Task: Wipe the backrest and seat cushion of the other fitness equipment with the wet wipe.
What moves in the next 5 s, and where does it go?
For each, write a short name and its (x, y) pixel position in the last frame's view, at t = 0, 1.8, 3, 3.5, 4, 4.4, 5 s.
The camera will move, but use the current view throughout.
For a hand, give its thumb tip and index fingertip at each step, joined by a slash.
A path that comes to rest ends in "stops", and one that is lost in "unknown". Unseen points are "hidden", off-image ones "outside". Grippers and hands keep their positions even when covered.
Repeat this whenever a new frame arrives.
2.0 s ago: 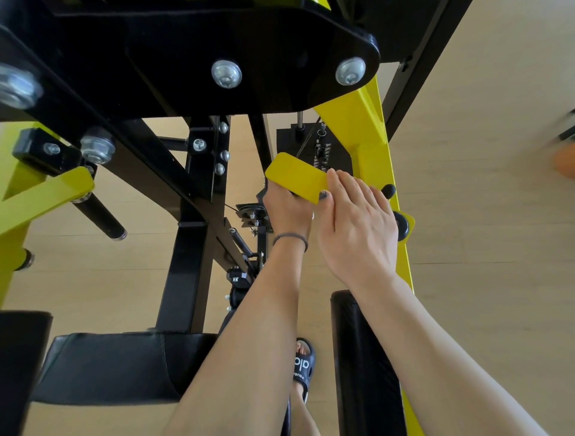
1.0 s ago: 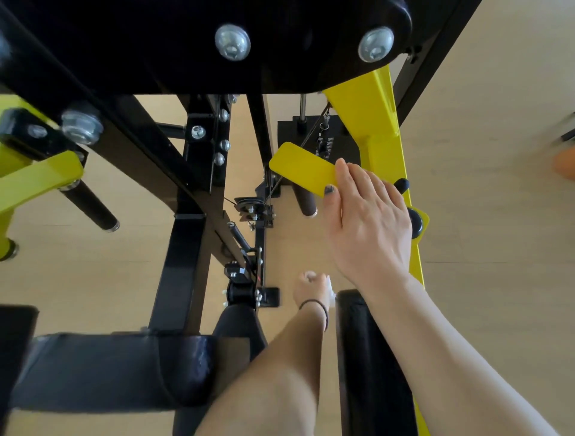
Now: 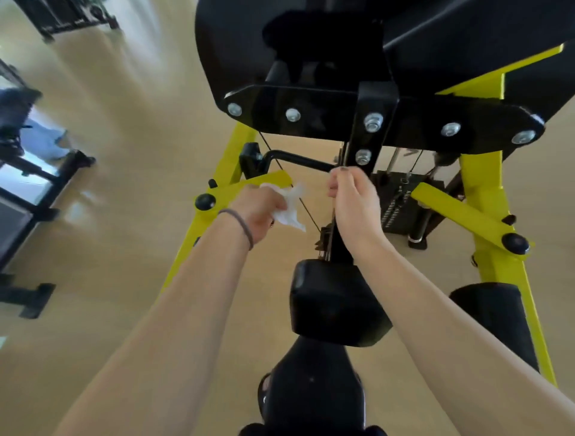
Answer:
white wet wipe: (287, 205) (287, 258) (200, 262) (153, 350) (150, 350) (131, 418) (138, 405)
left hand: (307, 205)/(295, 197) (274, 242)/(275, 245) (207, 288)/(197, 251) (168, 392)/(179, 336) (120, 333)/(132, 330) (141, 340)/(153, 331) (140, 342)/(151, 337)
right hand: (344, 172)/(328, 180) (273, 177)/(281, 167) (210, 315)/(211, 290) (144, 394)/(157, 343) (120, 405)/(130, 354) outside/(112, 435) outside/(121, 412)

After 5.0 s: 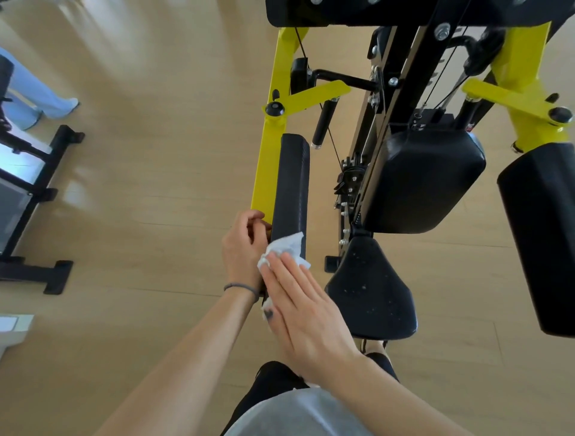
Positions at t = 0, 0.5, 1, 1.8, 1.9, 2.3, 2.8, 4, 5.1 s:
white wet wipe: (284, 253) (289, 221) (294, 219) (308, 182) (307, 199) (315, 166) (313, 145) (312, 256) (297, 173)
left hand: (257, 221)/(265, 216) (256, 213)/(260, 209) (283, 227)/(285, 232) (279, 185)/(281, 178) (278, 182)/(283, 180) (274, 187)/(282, 183) (271, 191)/(277, 185) (269, 224)/(278, 214) (270, 224)/(279, 227)
right hand: (271, 301)/(269, 261) (286, 225)/(290, 197) (292, 233)/(285, 205) (299, 197)/(298, 181) (297, 215)/(299, 194) (313, 161)/(302, 170) (313, 139)/(302, 154) (308, 273)/(311, 257) (291, 191)/(286, 174)

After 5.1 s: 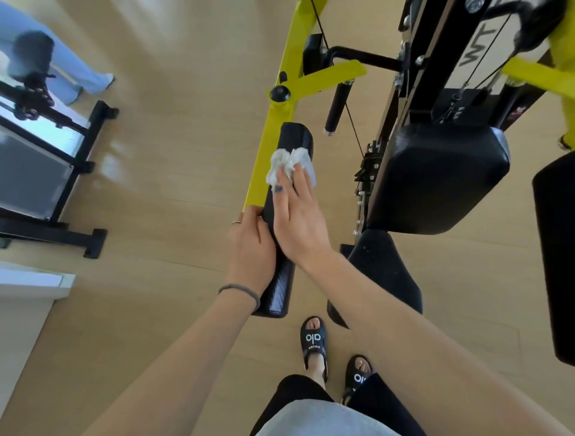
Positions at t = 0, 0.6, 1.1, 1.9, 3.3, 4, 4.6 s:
white wet wipe: (290, 167) (303, 233) (377, 317) (356, 308) (398, 317) (341, 289) (340, 308)
left hand: (257, 220)/(268, 223) (256, 218)/(260, 209) (342, 312)/(350, 291) (337, 293)/(337, 282) (332, 297)/(338, 297) (321, 299)/(340, 302) (323, 297)/(335, 296)
right hand: (281, 187)/(280, 167) (307, 230)/(289, 239) (395, 309)/(374, 308) (348, 332)/(348, 310) (390, 329)/(389, 311) (346, 298)/(339, 285) (347, 320)/(337, 304)

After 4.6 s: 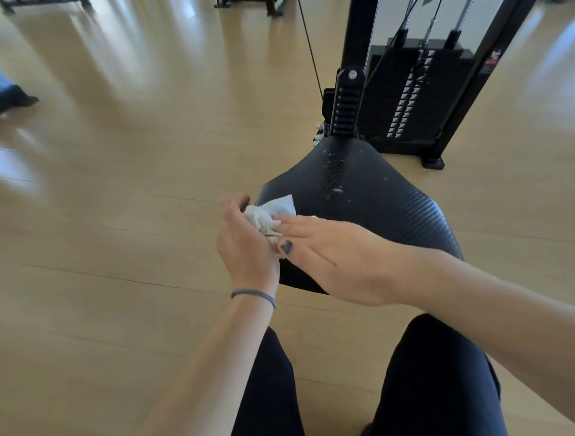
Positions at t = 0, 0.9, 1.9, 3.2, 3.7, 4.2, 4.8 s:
white wet wipe: (270, 216) (299, 230) (410, 193) (364, 147) (370, 136) (364, 134) (298, 147)
left hand: (234, 201)/(264, 203) (240, 198)/(255, 185) (339, 199)/(327, 185) (312, 190)/(307, 189) (313, 192)/(314, 194) (311, 192)/(313, 195) (295, 184)/(301, 191)
right hand: (286, 237)/(266, 217) (315, 256)/(288, 240) (419, 207)/(394, 213) (366, 159)/(362, 172) (370, 145)/(363, 155) (349, 147)/(351, 157) (302, 155)/(293, 149)

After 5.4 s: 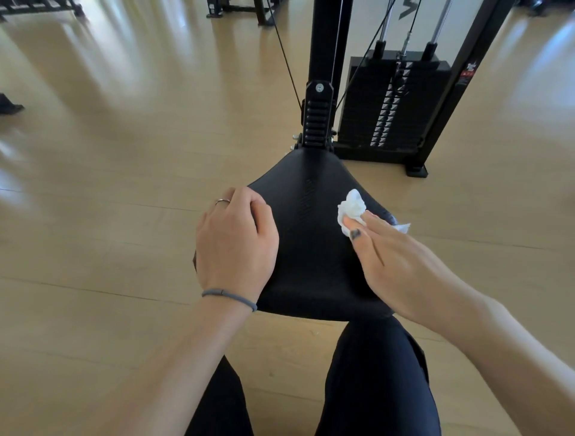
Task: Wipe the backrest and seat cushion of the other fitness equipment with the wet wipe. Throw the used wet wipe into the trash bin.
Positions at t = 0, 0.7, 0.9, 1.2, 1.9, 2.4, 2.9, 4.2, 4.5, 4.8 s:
white wet wipe: (356, 211) (333, 221) (331, 267) (380, 201) (253, 174) (341, 248) (336, 189) hidden hidden hidden
left hand: (248, 201)/(260, 210) (224, 198)/(242, 200) (226, 200)/(244, 200) (229, 199)/(247, 200) (214, 198)/(230, 205) (205, 202)/(223, 205) (253, 191)/(258, 192) unknown
right hand: (360, 230)/(345, 213) (346, 263)/(342, 256) (345, 306)/(320, 268) (381, 205)/(373, 225) (258, 189)/(249, 200) (362, 272)/(346, 299) (325, 214)/(324, 218) unknown

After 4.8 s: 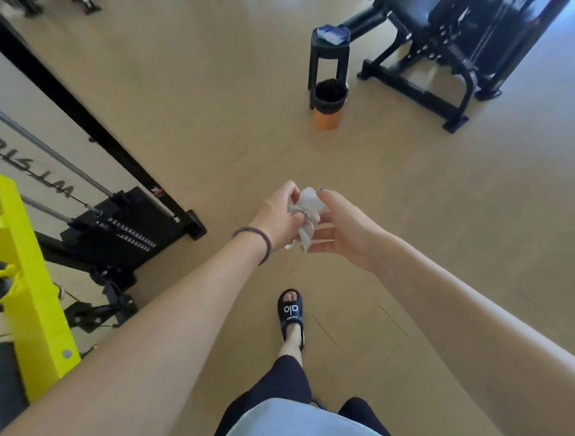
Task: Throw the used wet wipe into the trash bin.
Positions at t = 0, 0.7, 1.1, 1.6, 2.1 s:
white wet wipe: (307, 212) (358, 40) outside outside (341, 20)
left hand: (298, 214)/(297, 206) (355, 42)/(348, 45) (368, 3)/outside outside (335, 10)/(334, 10)
right hand: (315, 198)/(301, 206) (368, 29)/(356, 34) outside outside (345, 17)/(341, 19)

